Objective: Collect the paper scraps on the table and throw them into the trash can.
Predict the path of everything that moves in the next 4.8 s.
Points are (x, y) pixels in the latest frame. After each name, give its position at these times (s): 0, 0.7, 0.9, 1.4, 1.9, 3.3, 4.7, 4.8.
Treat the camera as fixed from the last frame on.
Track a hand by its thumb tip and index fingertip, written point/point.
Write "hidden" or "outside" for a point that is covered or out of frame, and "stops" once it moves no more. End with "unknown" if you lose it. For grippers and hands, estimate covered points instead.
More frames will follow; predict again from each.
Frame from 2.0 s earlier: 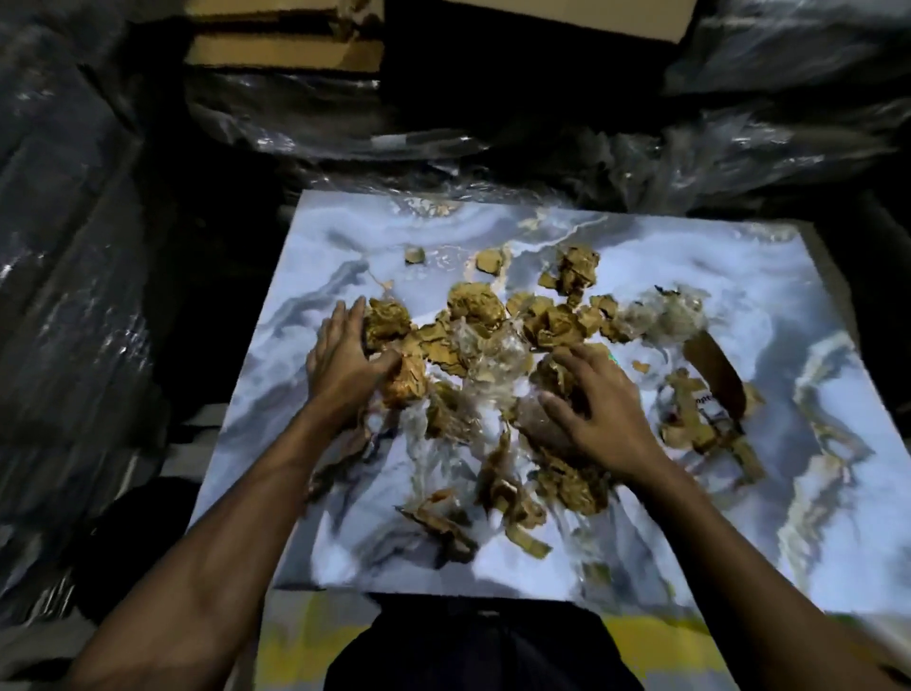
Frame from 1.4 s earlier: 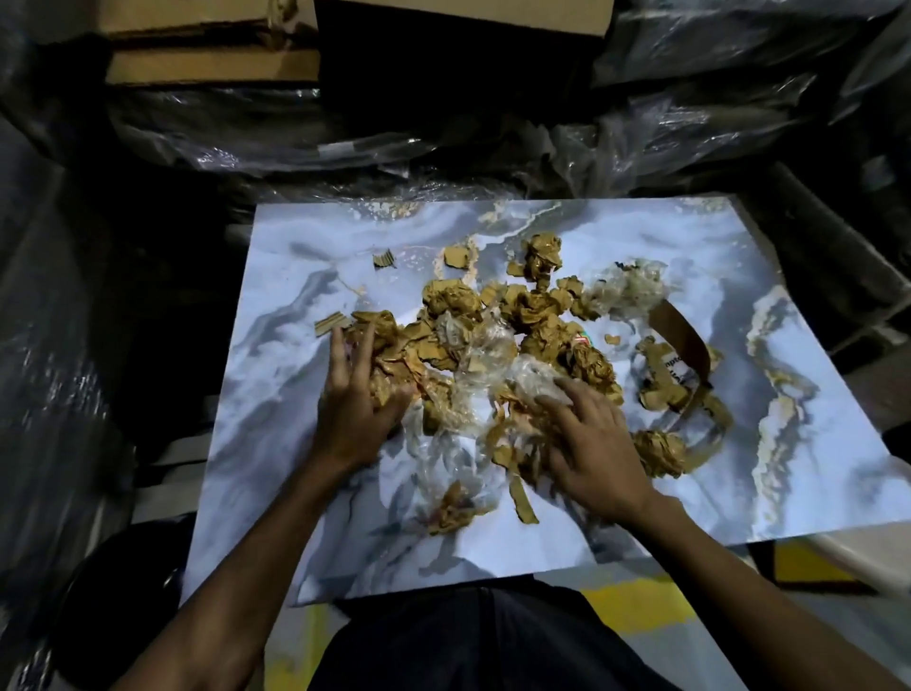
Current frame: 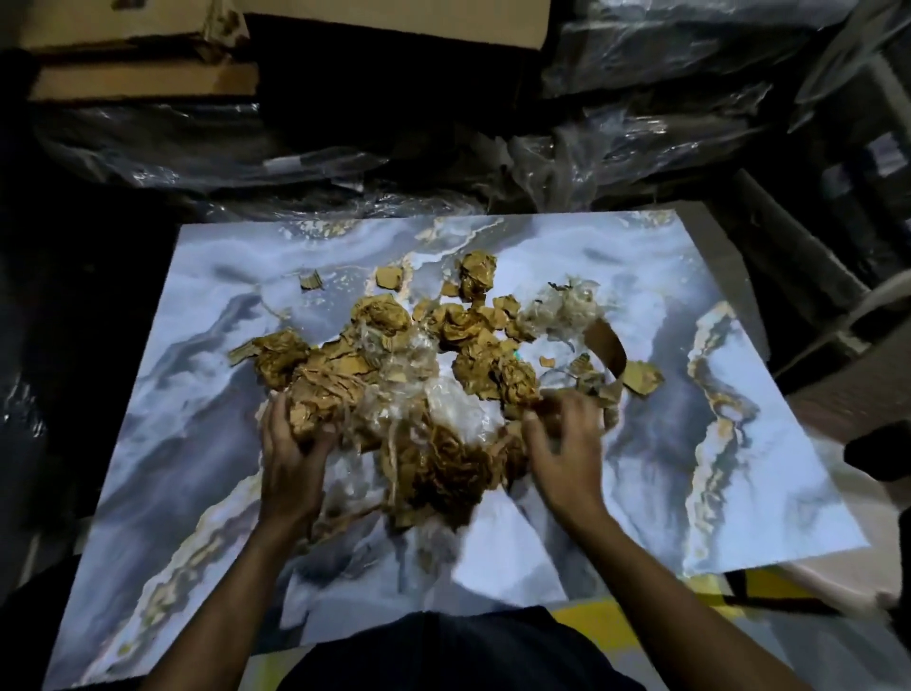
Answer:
large bunch of brown paper, tape and plastic scraps: (434, 449) (451, 442) (466, 429) (463, 435) (452, 445) (445, 447) (300, 422) (288, 421)
left hand: (329, 419)/(286, 387) (389, 460)/(342, 430) (412, 427)/(364, 405) (317, 421)/(257, 399) (373, 463)/(335, 422) (402, 426)/(372, 399) (234, 404)/(219, 396) (224, 404)/(210, 392)
right hand: (529, 410)/(534, 393) (559, 334)/(564, 303) (534, 349)/(538, 320) (632, 335)/(625, 325) (550, 417)/(563, 393) (500, 406)/(497, 382) (289, 353)/(258, 367) (280, 347)/(244, 357)

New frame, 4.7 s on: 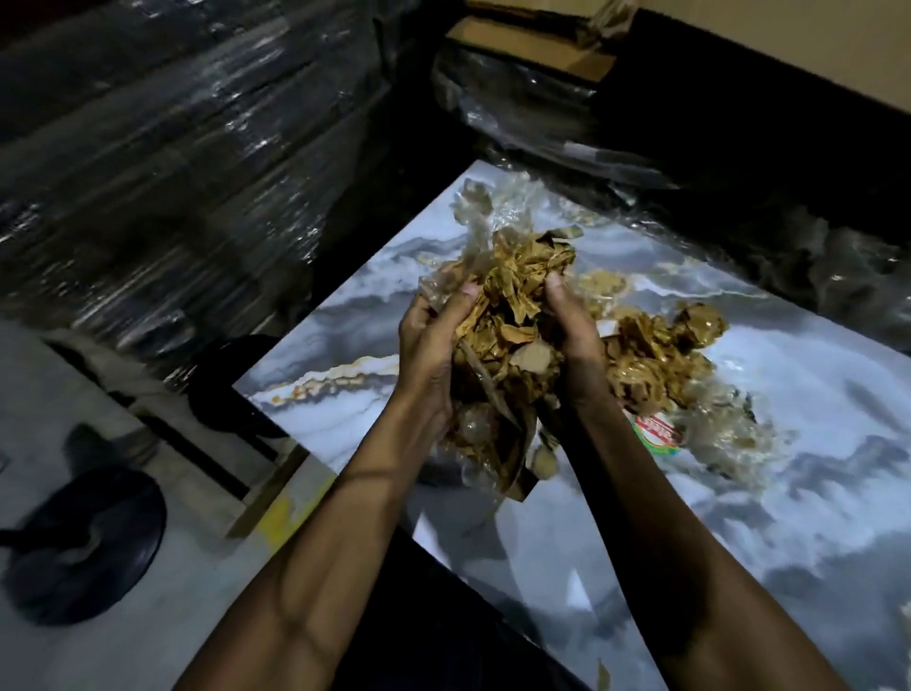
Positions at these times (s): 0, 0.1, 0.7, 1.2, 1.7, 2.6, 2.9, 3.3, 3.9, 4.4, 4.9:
large bunch of brown paper, tape and plastic scraps: (505, 335) (500, 327) (225, 271) (230, 345) (263, 368) stops
bunch of brown paper scraps and clear film: (648, 363) (648, 363) (648, 363) (648, 363) (648, 363) (648, 363) (648, 363) (648, 363) (601, 372) (573, 405) (588, 432)
left hand: (477, 288)/(468, 279) (473, 282)/(467, 271) (171, 239)/(187, 242) (198, 313)/(206, 313) (234, 333)/(247, 353) (216, 307)/(232, 312) (251, 230)/(271, 238) (390, 267)/(411, 252) (542, 345)/(541, 281) (544, 376)/(558, 320) (531, 287)/(524, 265)
right hand: (541, 279)/(509, 276) (541, 268)/(507, 262) (215, 217)/(210, 231) unknown

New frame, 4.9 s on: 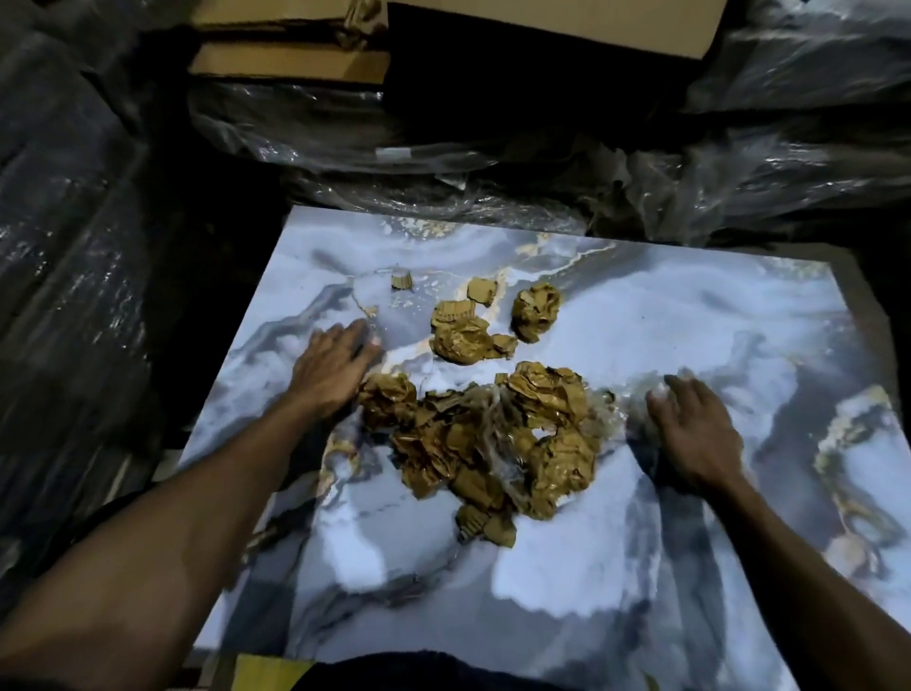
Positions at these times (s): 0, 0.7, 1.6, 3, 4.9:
bunch of brown paper scraps and clear film: (505, 449) (500, 468) (506, 490) (465, 390) (111, 555)
left hand: (380, 343)/(361, 319) (416, 432)/(399, 401) (472, 471)/(435, 411) (461, 381)/(451, 367) (49, 573)/(96, 569)
right hand: (652, 391)/(664, 382) (613, 452)/(627, 423) (557, 448)/(559, 415) (494, 368)/(487, 344) (120, 501)/(106, 537)

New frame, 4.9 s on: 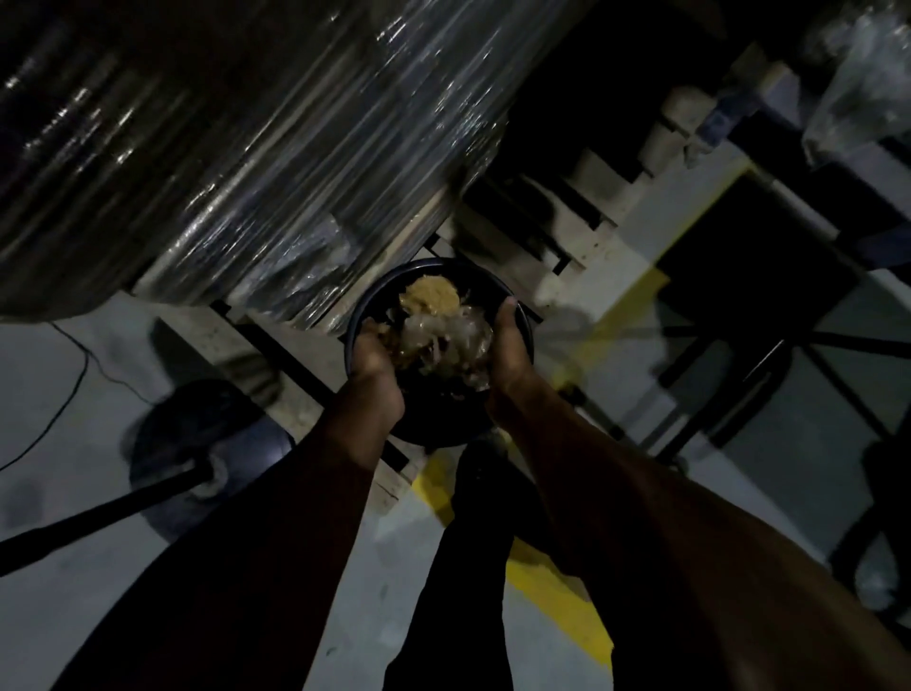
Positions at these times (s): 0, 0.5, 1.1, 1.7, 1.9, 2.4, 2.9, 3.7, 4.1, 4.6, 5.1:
left hand: (370, 317)/(396, 330) (457, 270)/(487, 274) unknown
right hand: (512, 299)/(455, 324) (762, 261)/(646, 265) unknown

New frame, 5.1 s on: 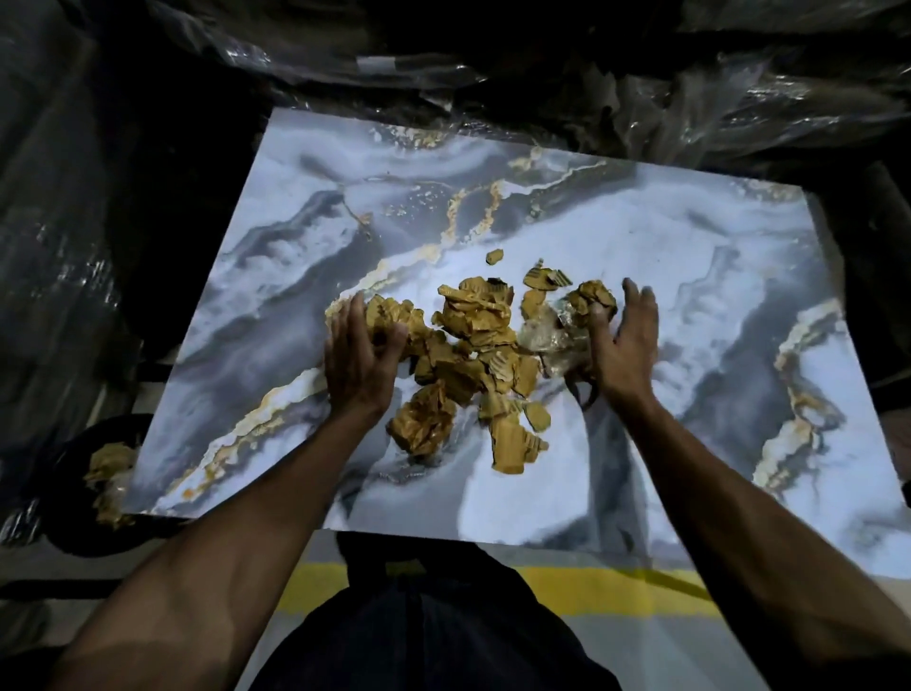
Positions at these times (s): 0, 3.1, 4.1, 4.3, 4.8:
bunch of crumpled brown paper and plastic: (477, 339) (87, 466) (105, 470) stops
left hand: (398, 319)/(360, 292) (32, 455)/(48, 459) (14, 489)/(13, 477) outside (58, 279)/(60, 273)
right hand: (598, 307)/(625, 285) (81, 430)/(99, 429) (106, 427)/(95, 422) (85, 386)/(81, 386) (187, 234)/(188, 242)

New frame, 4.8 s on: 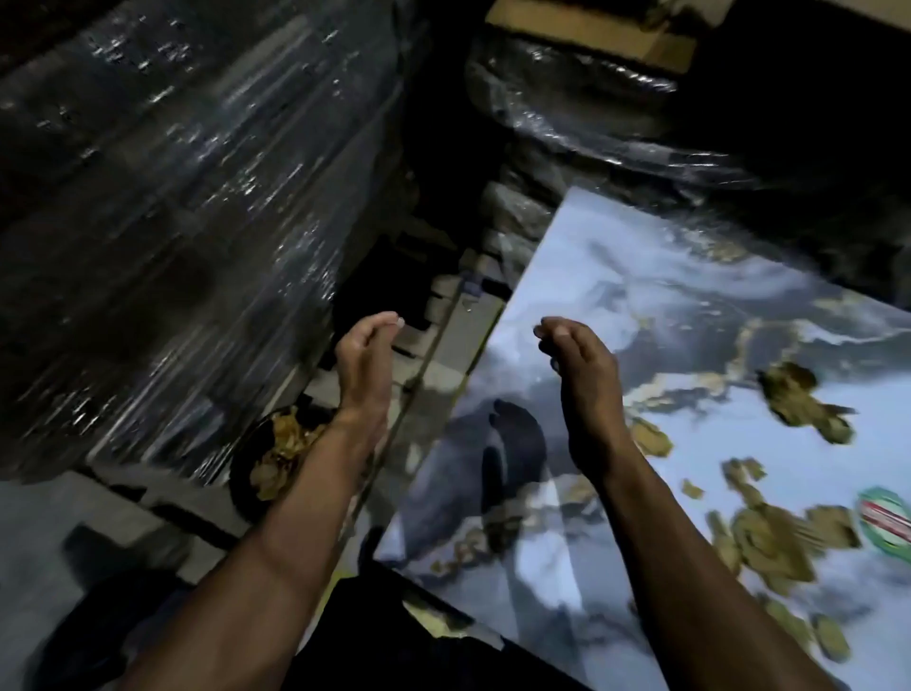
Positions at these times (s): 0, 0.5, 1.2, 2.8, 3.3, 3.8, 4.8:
small bunch of brown cardboard scraps: (772, 541) (772, 541) (763, 574) (769, 441) (649, 432) (502, 420) (267, 444)
left hand: (404, 324)/(407, 318) (657, 403)/(635, 361) (741, 627)/(690, 510) (767, 415)/(748, 405) unknown
right hand: (549, 329)/(534, 329) (804, 396)/(799, 362) (810, 549)/(796, 518) (790, 438)/(765, 414) unknown

